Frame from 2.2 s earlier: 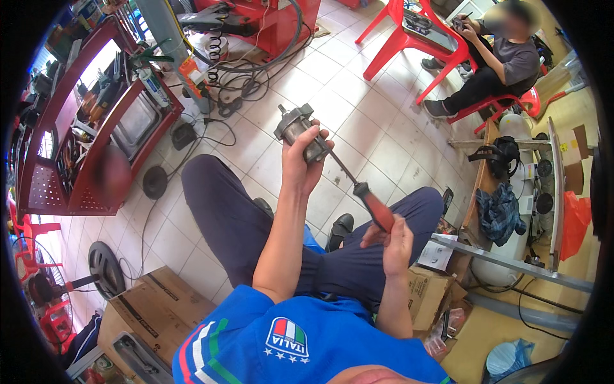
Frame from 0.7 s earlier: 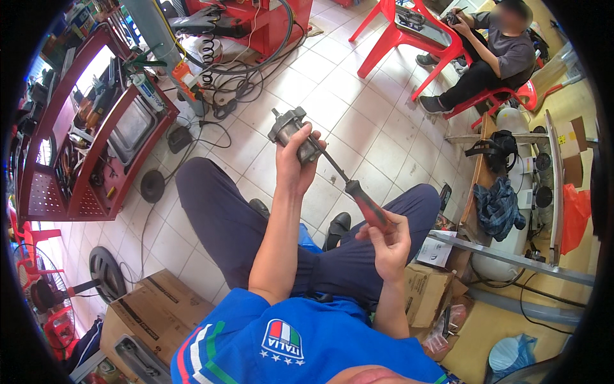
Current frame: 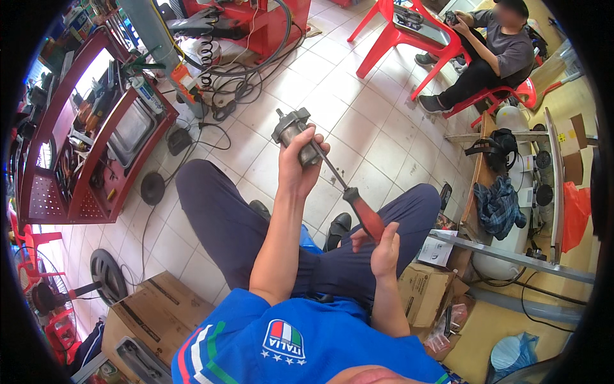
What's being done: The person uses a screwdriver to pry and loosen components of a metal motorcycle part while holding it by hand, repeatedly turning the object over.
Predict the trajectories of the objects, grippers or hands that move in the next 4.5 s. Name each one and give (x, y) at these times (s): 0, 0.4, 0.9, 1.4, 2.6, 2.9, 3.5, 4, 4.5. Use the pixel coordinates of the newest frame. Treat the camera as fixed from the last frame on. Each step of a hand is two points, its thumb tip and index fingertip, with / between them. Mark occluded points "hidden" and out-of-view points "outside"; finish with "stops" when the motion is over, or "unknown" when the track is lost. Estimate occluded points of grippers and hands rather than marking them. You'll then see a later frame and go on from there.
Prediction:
cylindrical metal starter motor: (297, 136) (295, 137) (294, 136) (293, 136) (294, 136) (304, 140) (301, 141) (303, 149) (317, 153)
red and black screwdriver: (351, 195) (355, 190) (353, 190) (354, 191) (348, 194) (346, 201) (357, 203) (329, 215) (327, 214)
left hand: (307, 130)/(307, 125) (306, 129)/(305, 124) (307, 130)/(304, 122) (308, 130)/(303, 121) (310, 132)/(303, 118) (318, 136)/(303, 114) (267, 126)/(299, 117) (259, 131)/(311, 131) (280, 131)/(322, 137)
right hand: (368, 230)/(366, 217) (383, 224)/(375, 214) (386, 223)/(373, 214) (376, 226)/(375, 219) (362, 231)/(369, 215) (345, 231)/(349, 224) (337, 233)/(338, 231) (326, 245)/(331, 245) (323, 241)/(331, 244)

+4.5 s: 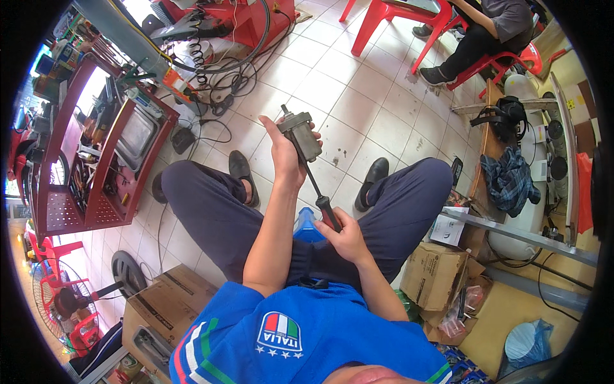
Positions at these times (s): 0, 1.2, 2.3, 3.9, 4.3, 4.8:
cylindrical metal starter motor: (300, 135) (308, 136) (288, 87) (262, 79) (265, 81) (268, 79)
red and black screwdriver: (319, 196) (321, 196) (305, 155) (319, 129) stops
left hand: (259, 119)/(306, 119) (284, 112)/(296, 118) (274, 57)/(293, 71) (224, 55)/(269, 56) (226, 54)/(274, 56) (227, 52)/(278, 57)
right hand: (316, 223)/(327, 226) (317, 230)/(317, 223) (310, 194)/(303, 192) (317, 158)/(318, 157) stops

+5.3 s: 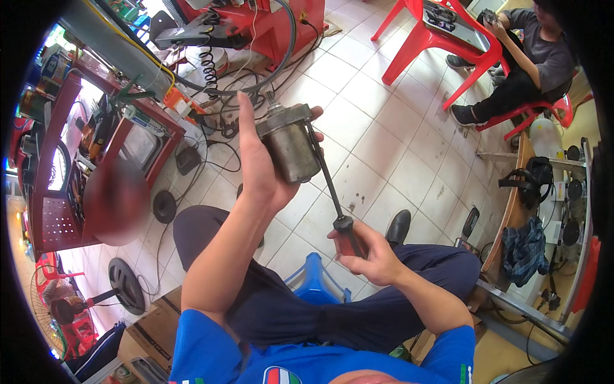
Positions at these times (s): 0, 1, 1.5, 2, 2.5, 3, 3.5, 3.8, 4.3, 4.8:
cylindrical metal starter motor: (290, 143) (309, 152) (300, 150) (294, 147) (299, 149) (296, 145) (290, 141) (282, 139) (291, 143) (293, 142)
red and black screwdriver: (340, 212) (344, 208) (338, 212) (339, 208) (337, 211) (338, 206) (338, 203) (332, 212) (326, 213) (325, 212)
left hand: (236, 97)/(306, 107) (287, 107)/(322, 122) (273, 100)/(310, 116) (264, 96)/(302, 114) (266, 97)/(306, 115) (253, 95)/(303, 113) (228, 102)/(295, 111) (217, 110)/(290, 110) (226, 111)/(299, 119) (238, 111)/(295, 116)
right hand: (339, 257)/(332, 235) (334, 250)/(330, 241) (325, 259)/(328, 234) (329, 252)/(329, 236) (323, 262)/(326, 242) (326, 256)/(327, 242) (326, 249)/(334, 246) (326, 251)/(338, 248) (323, 253)/(337, 250) (321, 251)/(333, 244)

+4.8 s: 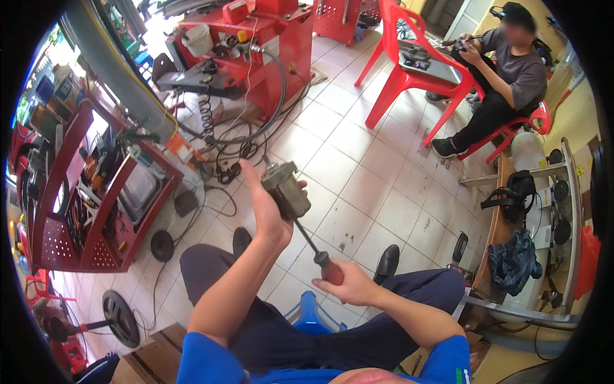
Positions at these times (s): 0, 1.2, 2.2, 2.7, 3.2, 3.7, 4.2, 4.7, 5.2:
red and black screwdriver: (316, 250) (312, 250) (315, 251) (316, 250) (336, 236) stops
left hand: (239, 163)/(287, 167) (272, 167)/(297, 172) (270, 162)/(302, 165) (258, 157)/(298, 161) (252, 159)/(282, 152) (256, 163)/(292, 154) (256, 162)/(290, 154) (257, 162)/(294, 152) (258, 161)/(295, 151)
right hand: (314, 283)/(324, 277) (317, 292)/(318, 274) (316, 289)/(321, 269) (318, 283)/(324, 269) (329, 277)/(336, 269) (328, 277)/(334, 269) (329, 276)/(336, 267) (329, 267)/(331, 254) (327, 275)/(332, 262)

